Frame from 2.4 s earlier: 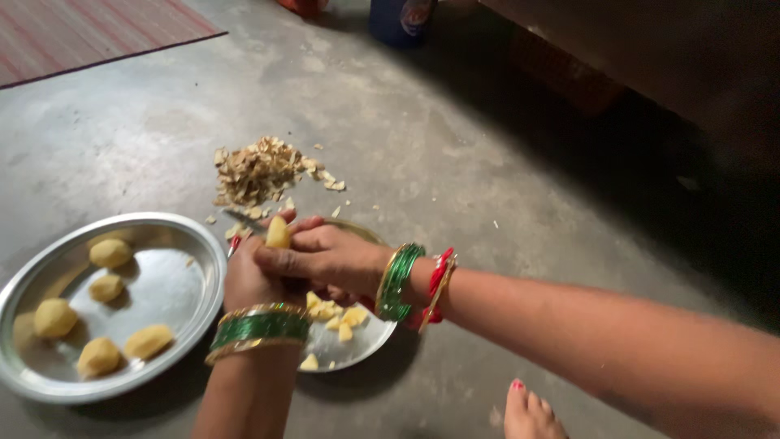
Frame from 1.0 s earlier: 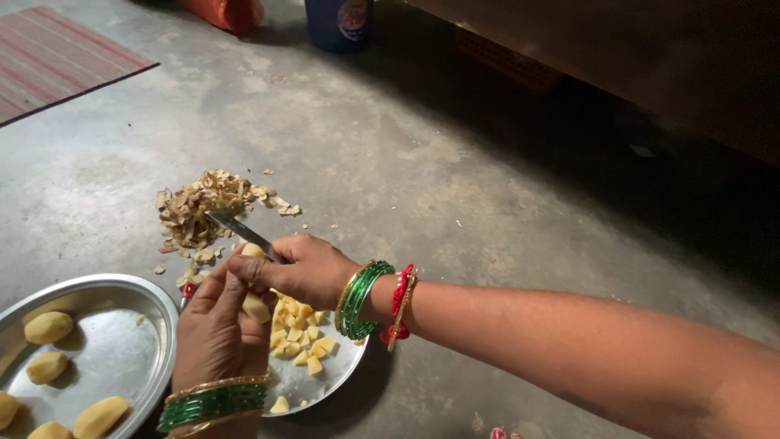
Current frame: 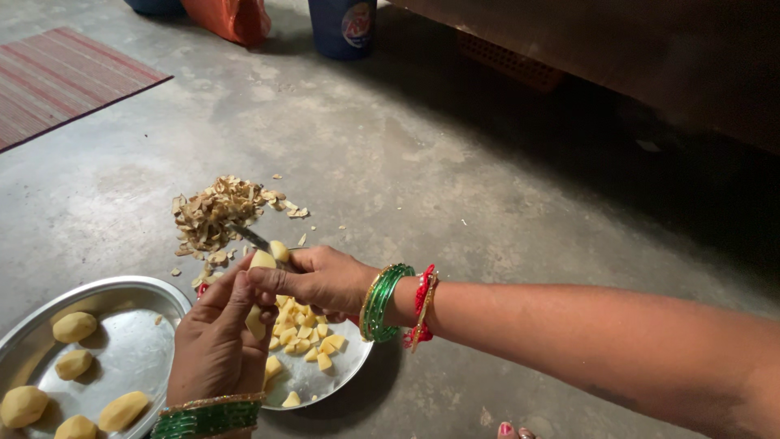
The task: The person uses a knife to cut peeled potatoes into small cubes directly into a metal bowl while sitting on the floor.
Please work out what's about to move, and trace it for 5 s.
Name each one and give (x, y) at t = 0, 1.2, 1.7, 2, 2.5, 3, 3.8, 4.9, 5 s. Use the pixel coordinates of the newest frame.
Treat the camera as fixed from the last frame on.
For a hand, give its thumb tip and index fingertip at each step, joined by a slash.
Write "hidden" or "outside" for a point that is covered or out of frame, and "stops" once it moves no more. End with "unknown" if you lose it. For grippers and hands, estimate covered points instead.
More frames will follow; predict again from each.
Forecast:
small kitchen knife: (260, 243) (259, 253) (251, 265) (261, 252) (256, 258) (255, 267) (257, 270) (254, 261) (258, 258)
peeled potato wedge: (258, 293) (267, 312) (268, 316) (262, 317) (262, 325) (259, 311) (253, 291) (269, 277) (280, 266)
left hand: (239, 278)/(252, 258) (248, 280)/(267, 273) (254, 283)/(267, 274) (246, 284)/(259, 280) (255, 282)/(265, 278) (254, 304)/(238, 270) (234, 287)/(232, 272) (254, 288)/(252, 279) (255, 289)/(253, 278)
right hand: (252, 273)/(276, 302) (251, 277)/(283, 308) (260, 280)/(283, 320) (255, 282)/(268, 301) (258, 279)/(282, 313) (265, 279)/(292, 314) (270, 273)/(302, 310) (261, 269)/(296, 307) (260, 270)/(285, 306)

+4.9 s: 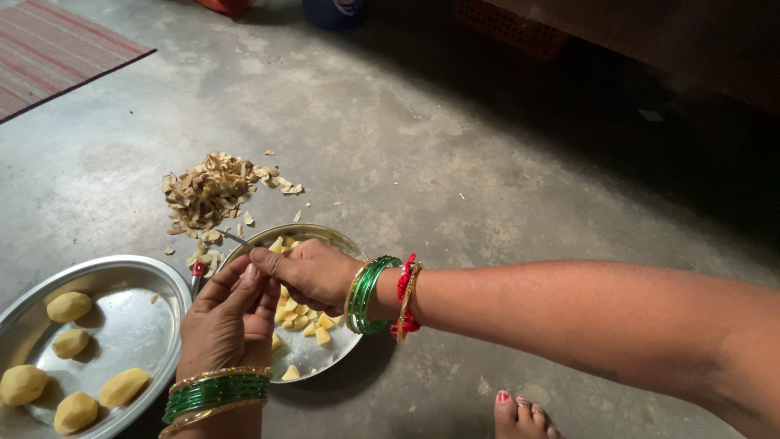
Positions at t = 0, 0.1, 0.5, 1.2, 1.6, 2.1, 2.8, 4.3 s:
small kitchen knife: (245, 243) (250, 239) (254, 237) (251, 240) (252, 239) (247, 244) (253, 265) (252, 276)
left hand: (247, 271)/(245, 262) (249, 271)/(246, 260) (250, 271)/(250, 260) (250, 273)/(248, 259) (252, 273)/(250, 259) (252, 272)/(245, 255) (258, 290)/(248, 269) (267, 365)/(242, 339)
right hand: (253, 251)/(291, 288) (252, 252)/(279, 287) (247, 252)/(280, 288) (249, 257)/(275, 292) (255, 255)/(284, 288) (263, 255)/(291, 291) (269, 264)/(305, 296) (267, 277)/(313, 308)

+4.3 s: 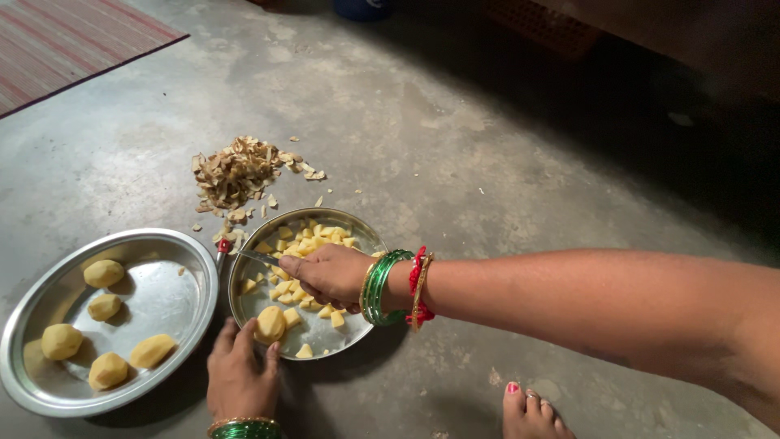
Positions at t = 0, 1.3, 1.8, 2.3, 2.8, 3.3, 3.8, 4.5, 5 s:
small kitchen knife: (266, 259) (253, 238) (245, 227) (242, 229) (212, 268) (240, 246) (265, 226) (284, 237) (259, 231)
peeled potato half: (269, 323) (254, 279) (258, 267) (256, 258) (255, 257) (271, 235) (280, 283) (266, 289) (251, 255)
left hand: (275, 347)/(252, 321) (243, 246)/(253, 254) (248, 231)/(257, 232) (249, 233)/(246, 210) (247, 228)/(219, 216) (221, 223)/(256, 199) (272, 279)/(268, 261) (254, 272)/(258, 250) (224, 241)/(247, 217)
right hand: (279, 260)/(322, 293) (265, 281)/(292, 263) (267, 289)/(268, 239) (261, 289)/(272, 251) (267, 287)/(289, 289) (258, 245)/(266, 288) (274, 229)/(316, 272) (283, 253)/(296, 281) (236, 286)/(258, 267)

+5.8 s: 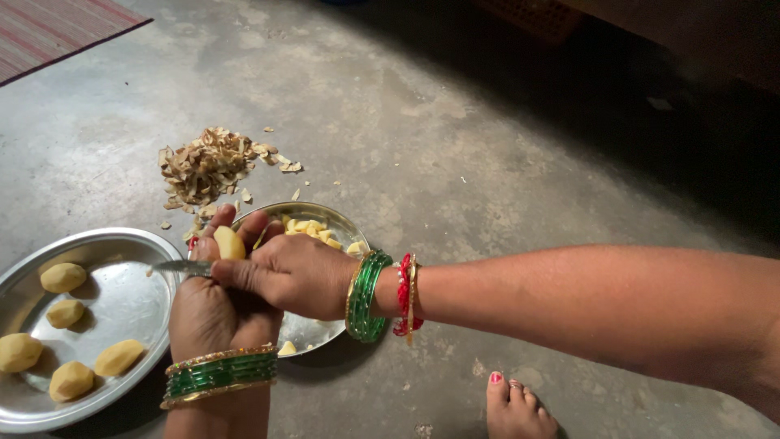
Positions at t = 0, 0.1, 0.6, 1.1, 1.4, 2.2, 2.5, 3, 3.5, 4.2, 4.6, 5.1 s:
small kitchen knife: (201, 268) (201, 258) (236, 215) (239, 203) (234, 210) (242, 210) (240, 213) (246, 199) (236, 215) (246, 205) (245, 213) (248, 224)
peeled potato half: (229, 246) (226, 245) (224, 257) (238, 257) (241, 270) (242, 272) (242, 274) (245, 276) (245, 275) (249, 278) (250, 279) (256, 283)
left hand: (195, 237)/(226, 214) (201, 230)/(220, 215) (191, 230)/(210, 232) (216, 226)/(216, 222) (221, 229)/(225, 228) (234, 232)/(236, 220) (235, 232)/(237, 223) (243, 231)/(243, 220) (240, 232)/(238, 223) (243, 234)/(244, 220) (248, 237)/(243, 221) (254, 245)/(247, 232)
right hand: (219, 271)/(258, 306) (215, 257)/(234, 300) (219, 251)/(251, 263) (230, 236)/(246, 256) (240, 231)/(252, 260) (249, 229)/(255, 263) (250, 230)/(254, 265) (246, 225)/(257, 251) (247, 229)/(267, 269) (248, 229)/(265, 264) (252, 228)/(271, 271) (260, 239)/(277, 275)

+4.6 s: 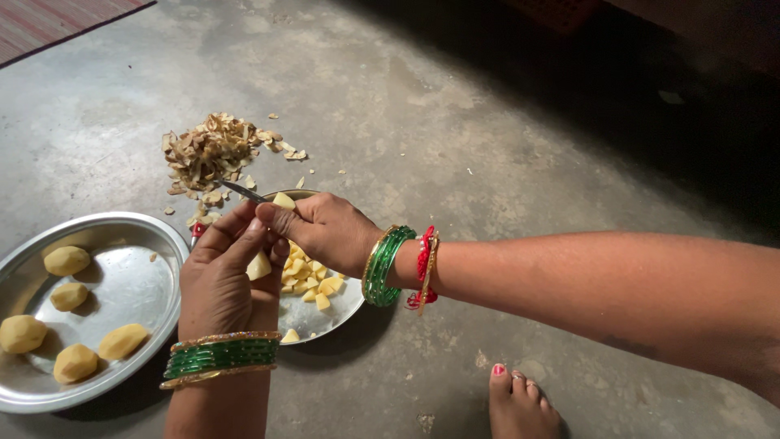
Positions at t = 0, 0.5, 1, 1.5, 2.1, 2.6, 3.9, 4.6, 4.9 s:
small kitchen knife: (253, 196) (256, 208) (262, 213) (257, 204) (299, 197) (295, 207) (274, 196) (257, 192) (253, 200)
peeled potato half: (258, 263) (263, 267) (273, 273) (264, 276) (269, 275) (244, 266) (278, 209) stops
left hand: (257, 221)/(251, 205) (262, 230)/(254, 216) (273, 235)/(263, 222) (267, 235)/(255, 221) (267, 242)/(261, 211) (233, 250)/(228, 231) (264, 229)/(272, 215) (254, 222)/(262, 211) (260, 226)/(268, 215)
right hand: (261, 211)/(279, 256) (268, 224)/(284, 261) (273, 229)/(288, 261) (271, 230)/(270, 234) (294, 217)/(313, 238) (286, 227)/(315, 243) (264, 217)/(294, 240) (253, 210)/(258, 237) (261, 216)/(286, 255)

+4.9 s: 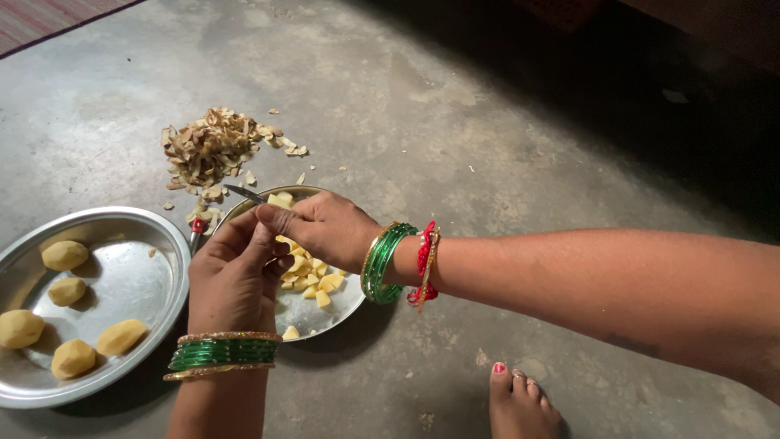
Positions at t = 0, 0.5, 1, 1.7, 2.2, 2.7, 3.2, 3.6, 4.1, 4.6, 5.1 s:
small kitchen knife: (255, 198) (262, 191) (263, 191) (258, 197) (262, 194) (257, 200) (267, 211) (269, 219) (256, 218) (261, 216) (281, 198)
left hand: (262, 223)/(270, 212) (263, 224)/(269, 211) (272, 223)/(278, 213) (272, 223)/(279, 212) (272, 226)/(278, 217) (273, 227)/(278, 217) (282, 237)/(284, 225) (284, 240)/(287, 232) (255, 226)/(257, 212) (252, 224)/(259, 220) (277, 232)/(276, 232)
right hand: (262, 213)/(287, 252) (261, 214)/(270, 243) (267, 213)/(283, 245) (270, 213)/(284, 252) (266, 213)/(281, 248) (268, 213)/(283, 253) (278, 228)/(303, 263) (284, 231)/(305, 265) (274, 210)/(318, 256) (276, 204)/(309, 248) (276, 221)/(291, 236)

